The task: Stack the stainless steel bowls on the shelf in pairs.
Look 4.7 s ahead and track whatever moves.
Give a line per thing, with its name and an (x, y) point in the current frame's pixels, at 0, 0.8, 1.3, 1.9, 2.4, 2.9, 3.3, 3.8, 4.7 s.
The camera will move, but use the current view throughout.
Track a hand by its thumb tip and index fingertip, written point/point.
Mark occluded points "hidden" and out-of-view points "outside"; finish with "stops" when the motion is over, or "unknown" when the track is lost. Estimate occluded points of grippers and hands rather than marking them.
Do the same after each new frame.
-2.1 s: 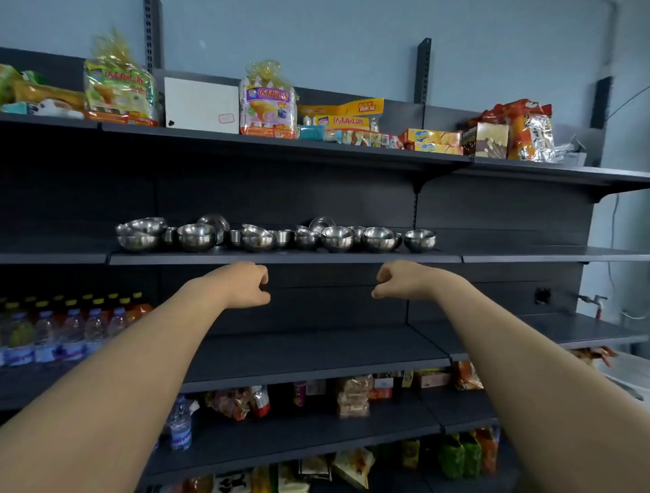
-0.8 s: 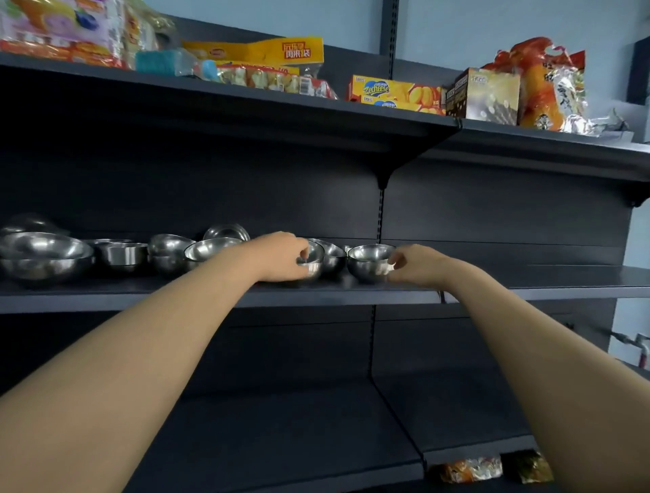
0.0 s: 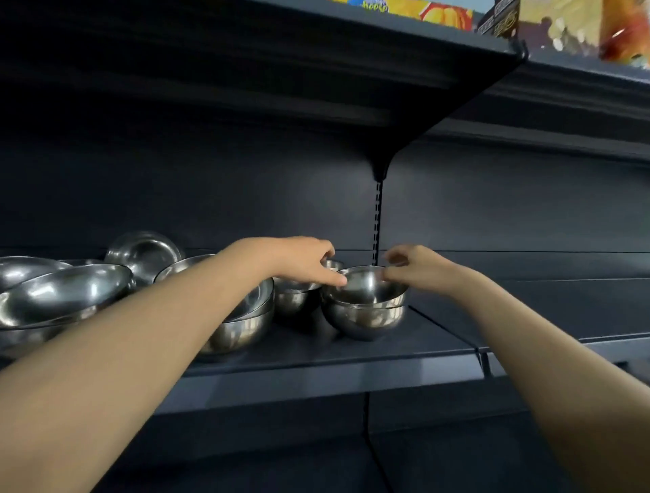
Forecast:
stainless steel bowl: (366, 286) (365, 290) (366, 291) (367, 290) (331, 289) stops
stainless steel bowl: (251, 298) (251, 298) (251, 298) (251, 298) (251, 298) (251, 298) (251, 298) (236, 290) (227, 298)
left hand: (348, 281)/(333, 255) (352, 306)/(348, 285) (349, 300)/(336, 266) (348, 303)/(338, 270) (312, 262)/(301, 248) (133, 286)/(137, 262) (2, 336)/(11, 313) (130, 326)/(154, 270) (185, 324)/(192, 295)
right hand: (376, 274)/(380, 257) (365, 273)/(370, 290) (390, 293)/(372, 293) (389, 294)/(369, 292) (388, 265)/(389, 253) (300, 279)/(307, 251) (214, 314)/(235, 278) (244, 282)/(255, 264) (209, 276)/(228, 298)

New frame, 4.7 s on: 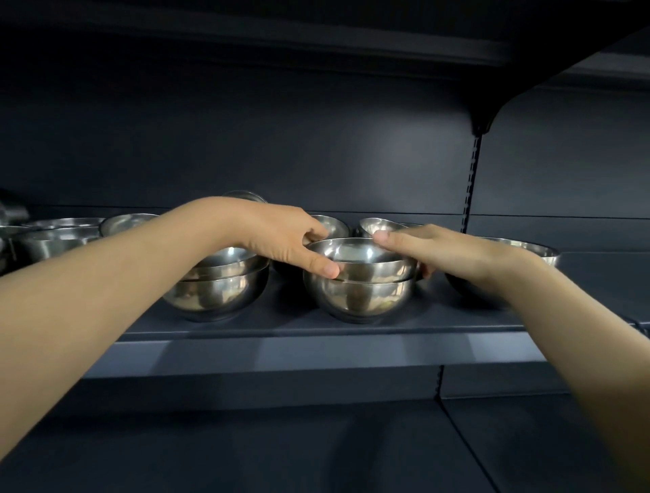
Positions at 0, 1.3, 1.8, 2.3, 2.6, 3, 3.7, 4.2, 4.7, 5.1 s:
stainless steel bowl: (361, 258) (345, 261) stops
stainless steel bowl: (225, 261) (225, 261) (225, 261) (225, 261) (210, 251) (208, 253) (208, 255) (206, 256) (203, 255) (197, 256)
left hand: (352, 282)/(318, 254) (270, 220)/(271, 209) (75, 234)/(99, 215) (26, 277)/(60, 247) (124, 267)/(153, 217) (161, 283)/(183, 257) (149, 271)/(196, 254) (155, 272)/(198, 259) (163, 273)/(193, 251) (83, 221)/(101, 202)
right hand: (365, 233)/(362, 259) (353, 207)/(364, 205) (238, 240)/(255, 220) (180, 262)/(215, 226) (181, 259)/(222, 221) (190, 274)/(221, 227) (188, 271)/(225, 242) (188, 270)/(221, 228) (181, 254)/(225, 221) (197, 224)/(211, 213)

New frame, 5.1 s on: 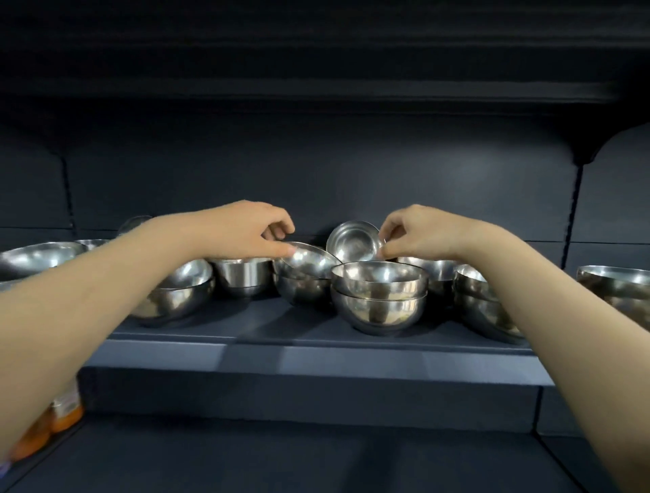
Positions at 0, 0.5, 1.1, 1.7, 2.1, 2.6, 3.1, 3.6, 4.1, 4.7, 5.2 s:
stainless steel bowl: (187, 274) (187, 274) (187, 274) (168, 269) (162, 272) (142, 272) (127, 270) (97, 278) stops
left hand: (296, 251)/(296, 236) (122, 274)/(140, 253) (36, 276)/(68, 249) (114, 261)/(159, 244) (110, 274)/(162, 264) (118, 266)/(147, 274) (127, 266)/(156, 269) (74, 233)/(105, 215) outside outside outside
right hand: (375, 254)/(378, 245) (238, 287)/(261, 253) (113, 295)/(168, 256) (116, 296)/(163, 255) (123, 290)/(184, 243) (102, 288)/(200, 247) (105, 288)/(201, 246) (138, 250)/(170, 233) (23, 269)/(74, 246) outside (10, 258)/(53, 242)

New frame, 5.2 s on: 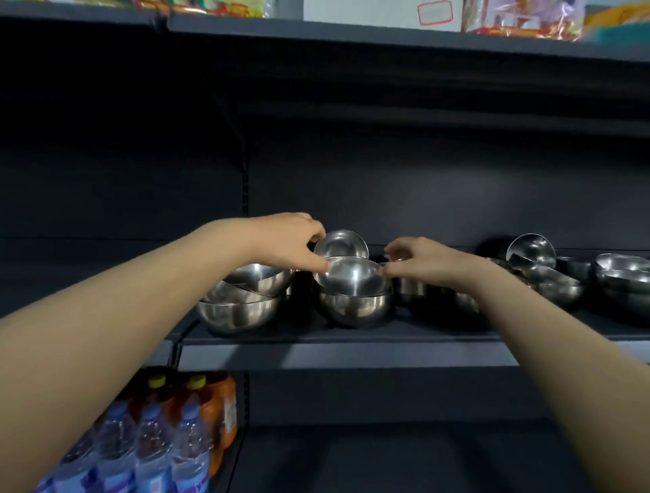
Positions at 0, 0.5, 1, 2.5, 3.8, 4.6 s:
stainless steel bowl: (259, 278) (259, 278) (259, 278) (259, 278) (249, 269) (241, 269)
left hand: (333, 264)/(326, 234) (336, 297)/(335, 280) (341, 292)/(321, 276) (281, 250)/(278, 238) (218, 298)/(222, 247) (210, 284)/(213, 270)
right hand: (377, 271)/(379, 256) (358, 292)/(358, 260) (363, 293)/(347, 280) (370, 276)/(371, 264) (247, 293)/(267, 251) (227, 294)/(256, 239)

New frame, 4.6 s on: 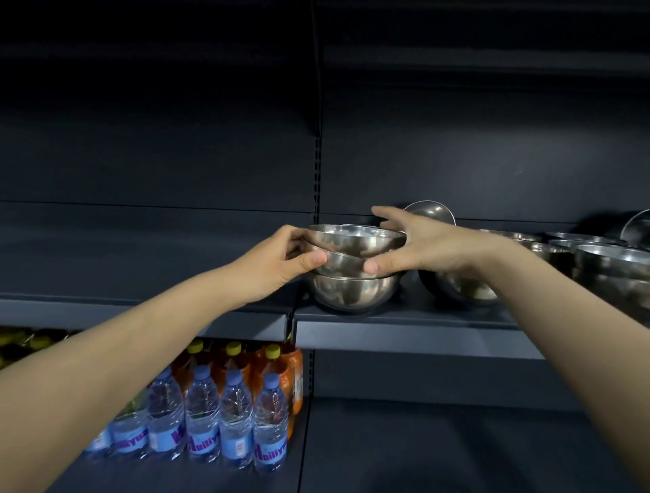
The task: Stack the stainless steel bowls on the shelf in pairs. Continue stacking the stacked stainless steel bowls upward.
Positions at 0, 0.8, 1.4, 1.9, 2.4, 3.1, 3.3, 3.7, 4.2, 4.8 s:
left hand: (330, 256)/(322, 241) (333, 264)/(328, 232) (342, 238)/(323, 218) (341, 237)/(323, 224) (332, 260)/(328, 223) (323, 221)/(308, 213) (312, 203)/(301, 193) (353, 177)/(334, 169) (495, 204)/(460, 194) (627, 227)/(587, 216)
right hand: (360, 268)/(363, 207) (363, 259)/(365, 207) (364, 259)/(370, 206) (362, 255)/(364, 202) (362, 255)/(362, 204) (372, 239)/(372, 200) (385, 223)/(390, 204) (453, 224)/(460, 206) (600, 240)/(588, 205) outside

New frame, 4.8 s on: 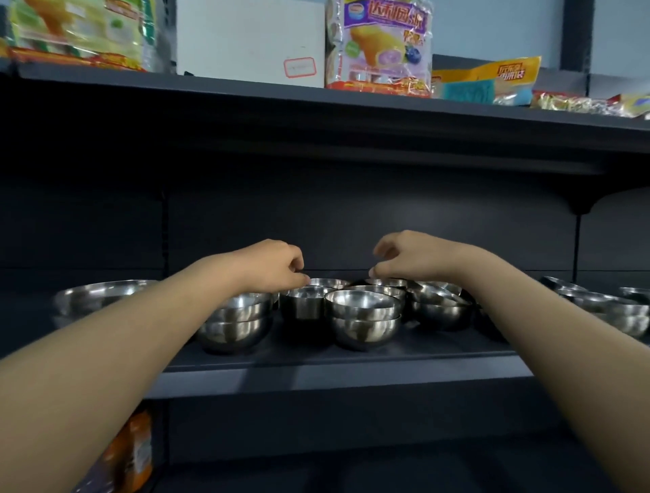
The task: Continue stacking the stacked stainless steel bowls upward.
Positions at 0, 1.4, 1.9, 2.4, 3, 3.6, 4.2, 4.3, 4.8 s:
small stainless steel bowl: (440, 296) (448, 287) (455, 288) (454, 288) (456, 288) (469, 293) (469, 293) (469, 293) hidden
left hand: (311, 279)/(302, 270) (433, 292)/(416, 277) (443, 295)/(416, 279) (429, 297)/(418, 283) (441, 300)/(426, 290) (446, 248)/(432, 247) (488, 281)/(473, 271) (496, 296)/(480, 288) (574, 316)/(545, 299)
right hand: (367, 270)/(371, 251) (457, 296)/(444, 284) (464, 304)/(430, 293) (461, 306)/(440, 295) (460, 304)/(425, 286) (477, 254)/(471, 249) (554, 290)/(542, 271) (565, 306)/(553, 289) outside

